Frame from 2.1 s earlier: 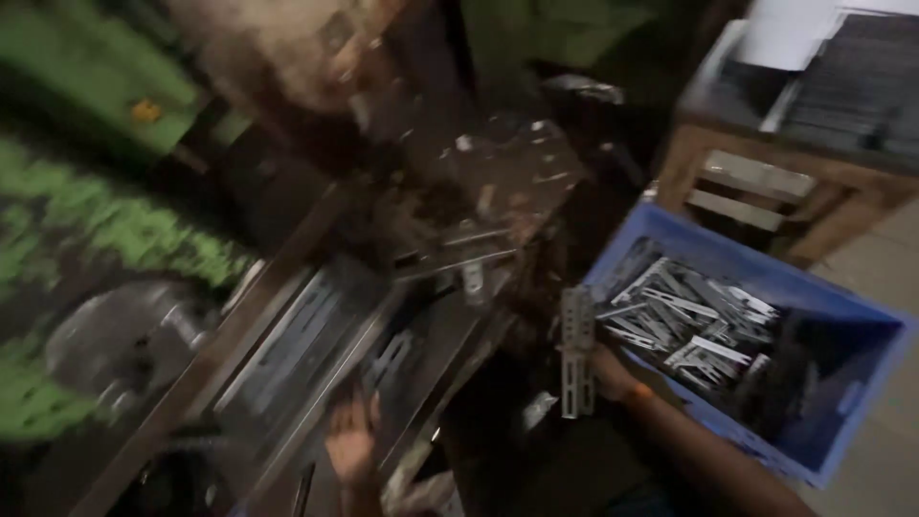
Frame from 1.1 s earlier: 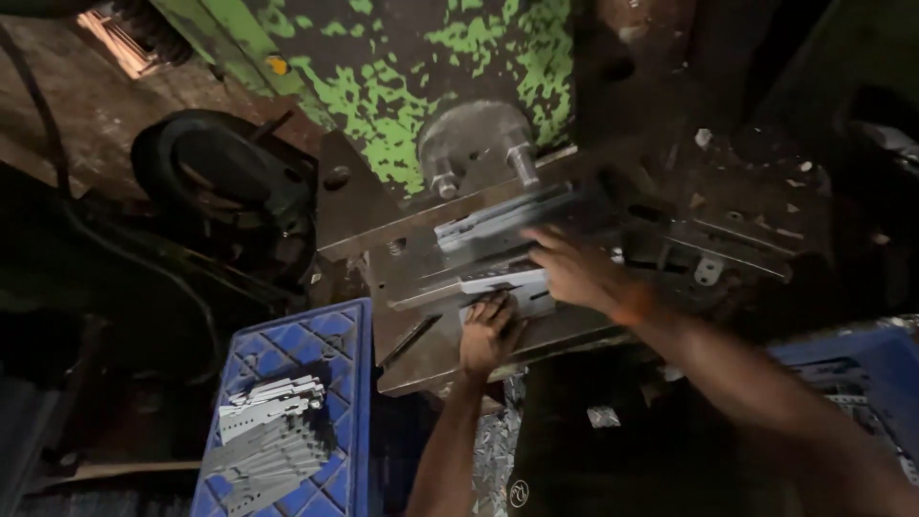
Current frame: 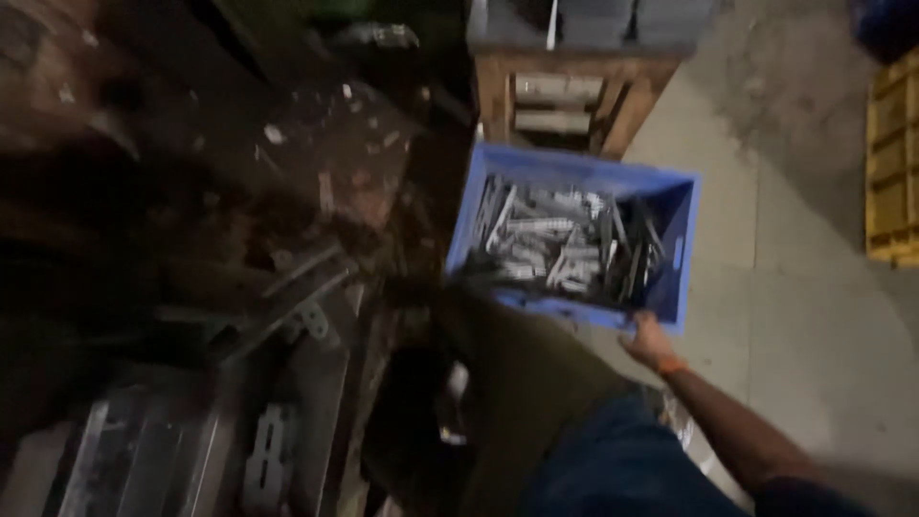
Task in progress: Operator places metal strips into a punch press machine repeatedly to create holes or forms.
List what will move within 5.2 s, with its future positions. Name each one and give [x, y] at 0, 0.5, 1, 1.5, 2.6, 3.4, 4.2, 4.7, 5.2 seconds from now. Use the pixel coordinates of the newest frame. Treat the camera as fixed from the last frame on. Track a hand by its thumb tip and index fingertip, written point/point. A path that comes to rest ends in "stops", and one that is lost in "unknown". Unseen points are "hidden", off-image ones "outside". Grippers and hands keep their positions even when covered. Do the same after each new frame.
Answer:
bunch of formed metal channels: hidden hidden outside outside outside [453, 263] [437, 307] [231, 512] [246, 503]
perforated metal strip: hidden hidden hidden hidden hidden [150, 505] outside outside hidden
left hand: [283, 483]/[267, 490] outside outside outside [273, 515]/outside outside outside outside outside
right hand: [618, 336]/[631, 312] [477, 327]/[474, 298] [424, 366]/[415, 346] [422, 370]/[411, 351] outside [453, 291]/[449, 279] [420, 320]/[431, 328] [232, 492]/[183, 513] [258, 491]/[209, 503]

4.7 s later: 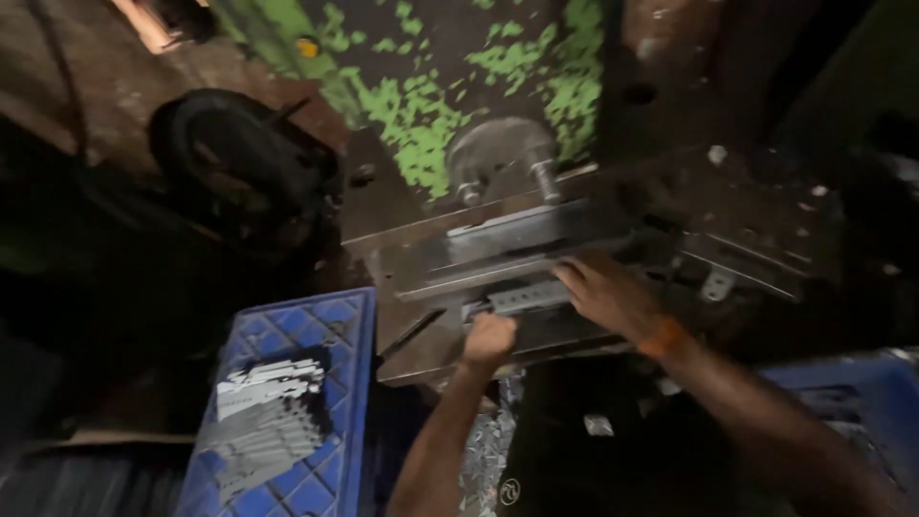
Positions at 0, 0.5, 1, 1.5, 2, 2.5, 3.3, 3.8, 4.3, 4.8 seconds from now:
bunch of formed metal channels: [553, 294] [565, 303] [740, 424] [739, 382] [603, 286] [503, 249] [726, 430] [726, 360] [528, 275] [547, 327]
perforated metal strip: hidden hidden [517, 204] [506, 218] [506, 218] [489, 227] hidden hidden hidden hidden
left hand: [506, 323]/[505, 329] [506, 335]/[507, 304] [529, 236]/[527, 214] [492, 300]/[505, 284] [499, 309]/[499, 308] [494, 310]/[502, 300] [543, 284]/[539, 272] [500, 305]/[494, 302] [502, 309]/[497, 307] [484, 333]/[488, 321]
right hand: [575, 292]/[557, 265] [581, 311]/[571, 280] [751, 416]/[729, 422] [722, 379]/[724, 404] [621, 297]/[611, 266] [509, 247]/[500, 238] [731, 429]/[704, 418] [673, 368]/[686, 346] [547, 291]/[540, 257] [565, 354]/[563, 314]

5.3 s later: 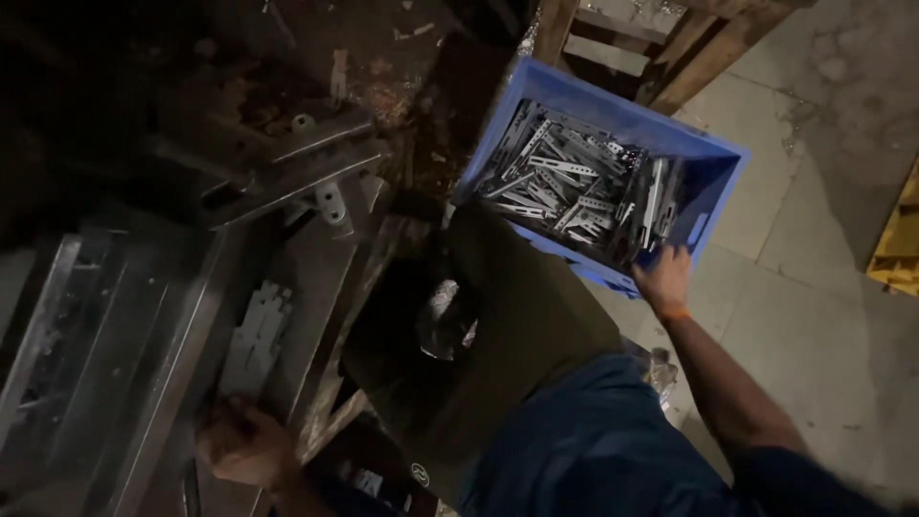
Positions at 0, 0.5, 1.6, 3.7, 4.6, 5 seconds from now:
left hand: [239, 403]/[206, 429] [235, 431]/[232, 434] [215, 399]/[154, 392] [258, 311]/[250, 298] [269, 261]/[262, 245] [281, 322]/[276, 320]
right hand: [634, 265]/[668, 240] [517, 241]/[527, 213] [425, 276]/[421, 257] unknown

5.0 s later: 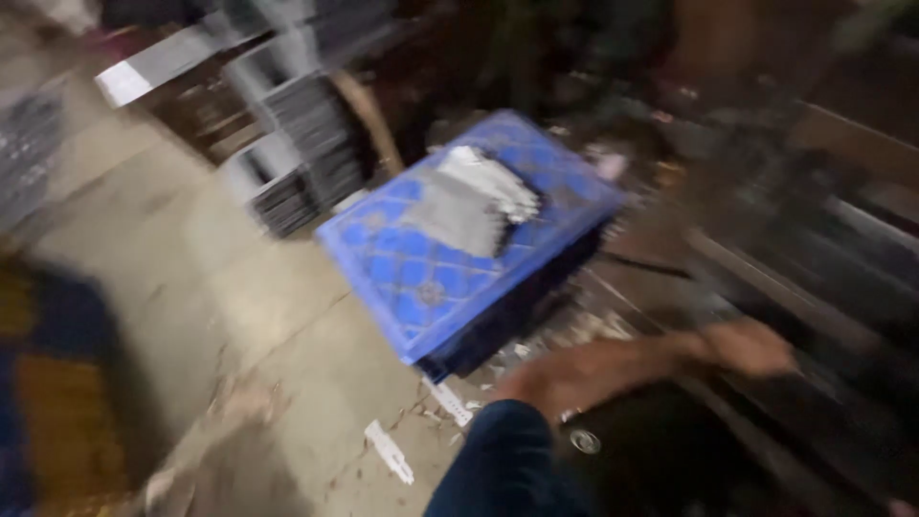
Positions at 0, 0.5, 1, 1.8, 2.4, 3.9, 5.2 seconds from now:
bunch of formed metal channels: hidden outside outside outside [775, 492] outside hidden
left hand: [781, 361]/[780, 355] [858, 260]/[898, 248] [816, 433]/[854, 416] outside/[758, 509] outside/[724, 490] [641, 398]/[656, 387] [807, 278]/[843, 266]

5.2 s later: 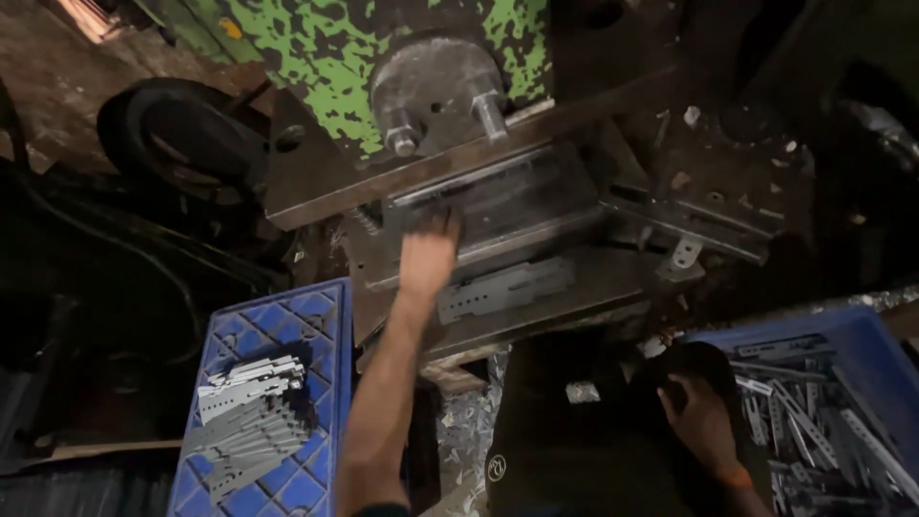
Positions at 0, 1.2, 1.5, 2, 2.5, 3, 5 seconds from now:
bunch of formed metal channels: [471, 198] [465, 203] [462, 190] [696, 347] [706, 406] [683, 290] [671, 295]
left hand: [449, 240]/[454, 216] [478, 298]/[481, 285] [482, 308]/[481, 309] [463, 210]/[468, 185] [513, 304]/[502, 273] [472, 275]/[481, 268] [455, 276]/[458, 273]
right hand: [659, 389]/[672, 373] [534, 250]/[538, 224] [465, 233]/[471, 194] [698, 346]/[688, 343] [703, 386]/[693, 392] [669, 306]/[680, 303] [648, 308]/[659, 308]

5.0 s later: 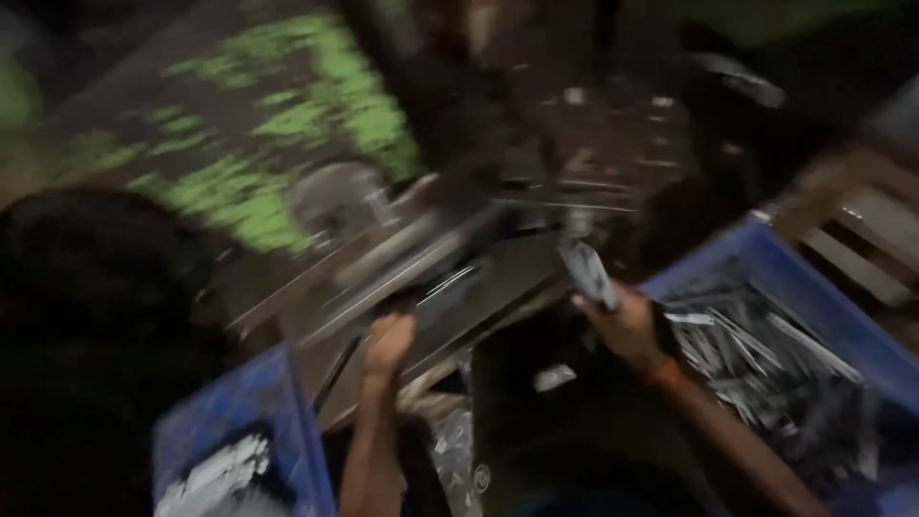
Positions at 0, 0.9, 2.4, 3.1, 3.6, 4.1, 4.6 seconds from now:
bunch of formed metal channels: [592, 280] [422, 298] [463, 282] [454, 330] [805, 287] hidden hidden
perforated metal strip: hidden hidden hidden hidden hidden [460, 303] [441, 302]
left hand: [404, 325]/[406, 321] [419, 348]/[419, 333] [426, 318]/[417, 312] [429, 336]/[425, 340] [439, 321]/[433, 315] [448, 328]/[437, 315] [407, 334]/[395, 328]
right hand: [578, 298]/[588, 294] [439, 292]/[423, 284] [484, 286]/[481, 257] [491, 340]/[484, 315] [775, 293]/[791, 289] [629, 351]/[642, 339] [618, 345]/[628, 333]

